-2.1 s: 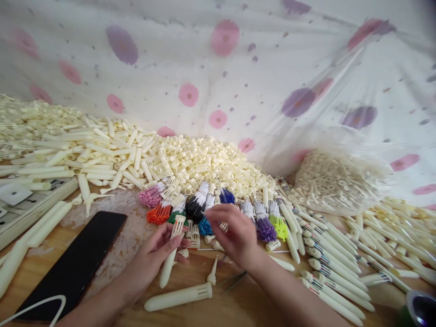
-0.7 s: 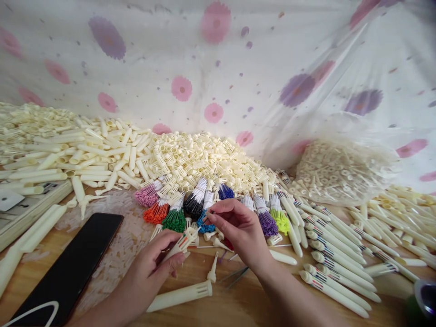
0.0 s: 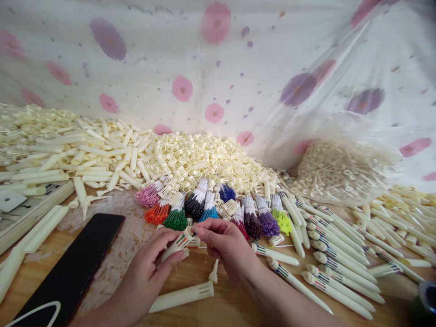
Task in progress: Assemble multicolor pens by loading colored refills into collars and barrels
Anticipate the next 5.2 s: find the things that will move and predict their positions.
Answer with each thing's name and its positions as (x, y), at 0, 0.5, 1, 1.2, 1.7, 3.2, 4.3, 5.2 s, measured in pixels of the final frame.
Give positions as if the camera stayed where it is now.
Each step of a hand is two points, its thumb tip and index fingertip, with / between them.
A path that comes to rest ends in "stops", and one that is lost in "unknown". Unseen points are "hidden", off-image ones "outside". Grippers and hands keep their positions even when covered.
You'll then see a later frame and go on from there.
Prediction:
cream pen barrel with slotted collar: (174, 248) (175, 252) (175, 257) (175, 257) (176, 254) (172, 248) (184, 250) (182, 253)
light blue-tipped refill: hidden hidden hidden hidden hidden hidden (224, 209) (217, 216)
bundle of light blue refills: (208, 211) (208, 211) (208, 211) (208, 211) (208, 211) (203, 230) stops
left hand: (179, 250)/(185, 241) (181, 253)/(187, 245) (182, 258)/(190, 248) (183, 258)/(190, 250) (183, 255)/(189, 247) (184, 246)/(183, 242) (188, 249)/(193, 240) (189, 258)/(193, 239)
right hand: (194, 229)/(195, 233) (193, 236)/(193, 245) (202, 254)/(191, 256) (200, 262)/(191, 259) (201, 255)/(198, 258) (204, 236)/(196, 233) (237, 201)/(241, 197) (232, 201)/(236, 199)

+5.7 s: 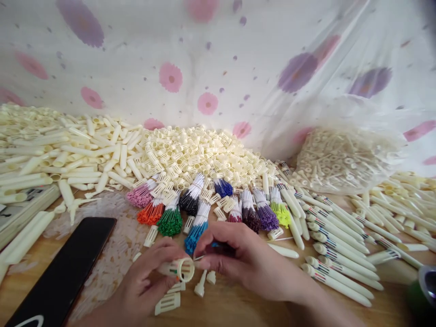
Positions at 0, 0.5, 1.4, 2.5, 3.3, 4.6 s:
cream pen barrel with slotted collar: (174, 269) (181, 285) (181, 277) (178, 272) (179, 262) (178, 264)
light blue-tipped refill: (198, 259) hidden hidden (200, 253) (225, 222) (200, 241)
left hand: (179, 272)/(187, 260) (176, 273)/(194, 272) (183, 283)/(199, 267) (188, 280)/(200, 252) (190, 268)/(194, 249) (193, 270)/(200, 247)
right hand: (201, 252)/(200, 252) (199, 287)/(186, 281) (201, 274)/(198, 277) (205, 256)/(200, 256) (252, 195)/(246, 202) (213, 232)/(197, 235)

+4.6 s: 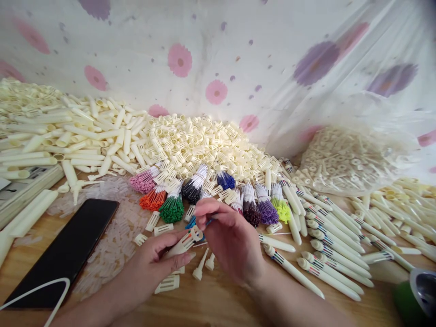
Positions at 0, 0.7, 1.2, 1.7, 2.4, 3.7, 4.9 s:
cream pen barrel with slotted collar: (180, 246) (175, 242) (175, 244) (177, 249) (178, 244) (166, 223) (192, 227)
light blue-tipped refill: (204, 225) (192, 233) (193, 232) hidden hidden hidden hidden
left hand: (194, 253)/(201, 232) (187, 248)/(194, 226) (186, 250)/(195, 231) (187, 254)/(197, 236) (182, 249)/(193, 227) (175, 226)/(172, 221) (203, 226)/(198, 232)
right hand: (218, 218)/(202, 219) (200, 233)/(192, 233) (198, 239)/(191, 242) (199, 244)/(190, 247) (204, 237)/(193, 248) (232, 195)/(223, 194) unknown

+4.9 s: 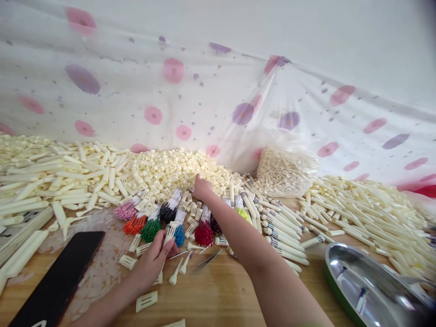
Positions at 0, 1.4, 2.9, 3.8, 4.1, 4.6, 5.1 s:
cream pen barrel with slotted collar: (167, 241) (183, 243) (185, 237) (191, 242) stops
left hand: (174, 237)/(173, 245) (194, 225)/(192, 230) (193, 233)/(193, 232) (196, 243)/(195, 237) stops

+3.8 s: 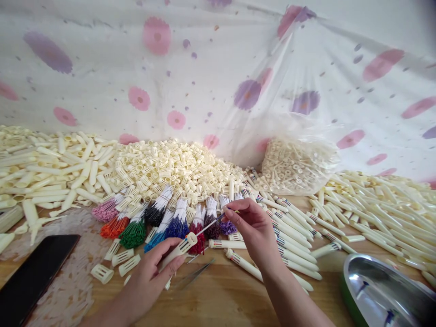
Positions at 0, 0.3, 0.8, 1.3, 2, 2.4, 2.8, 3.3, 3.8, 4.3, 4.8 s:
dark-tipped refill: (210, 225) (207, 229) (206, 229) (207, 231) (203, 231) (195, 232) hidden hidden hidden hidden hidden
right hand: (226, 212)/(230, 214) (221, 217)/(225, 217) (217, 218)/(221, 220) (219, 219)/(223, 220) (212, 221)/(216, 222) (195, 234)/(200, 236) (196, 233)/(202, 241) (196, 233)/(195, 238) (200, 254)/(195, 240) (199, 252)/(194, 252) (204, 229)/(195, 234)

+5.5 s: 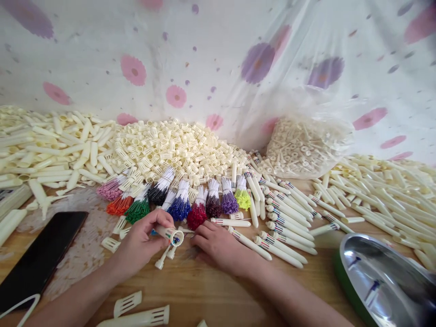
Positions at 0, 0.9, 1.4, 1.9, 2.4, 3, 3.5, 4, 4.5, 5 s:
cream pen barrel with slotted collar: (167, 233) (169, 238) (170, 240) (171, 240) (172, 241) (174, 243) (179, 250) (173, 242) (174, 243) (175, 247)
metal tweezers: hidden (201, 246) (203, 247) (202, 244) (203, 247) (203, 247) (209, 254) (210, 243) (204, 242) (200, 233)
left hand: (168, 238)/(165, 234) (168, 238)/(167, 238) (169, 240)/(169, 239) (168, 240)/(169, 237) (169, 242)/(170, 240) (172, 244)/(177, 238) (179, 256)/(193, 239) (175, 245)/(178, 238) (178, 249)/(181, 241) (185, 255)/(179, 247)
right hand: (197, 255)/(195, 246) (202, 245)/(208, 252) (202, 246)/(210, 254) (204, 242)/(212, 253) (203, 246)/(213, 256) (207, 246)/(216, 258) (213, 253)/(221, 262) (209, 249)/(209, 244) (198, 248)/(199, 247) (196, 235)/(200, 236)

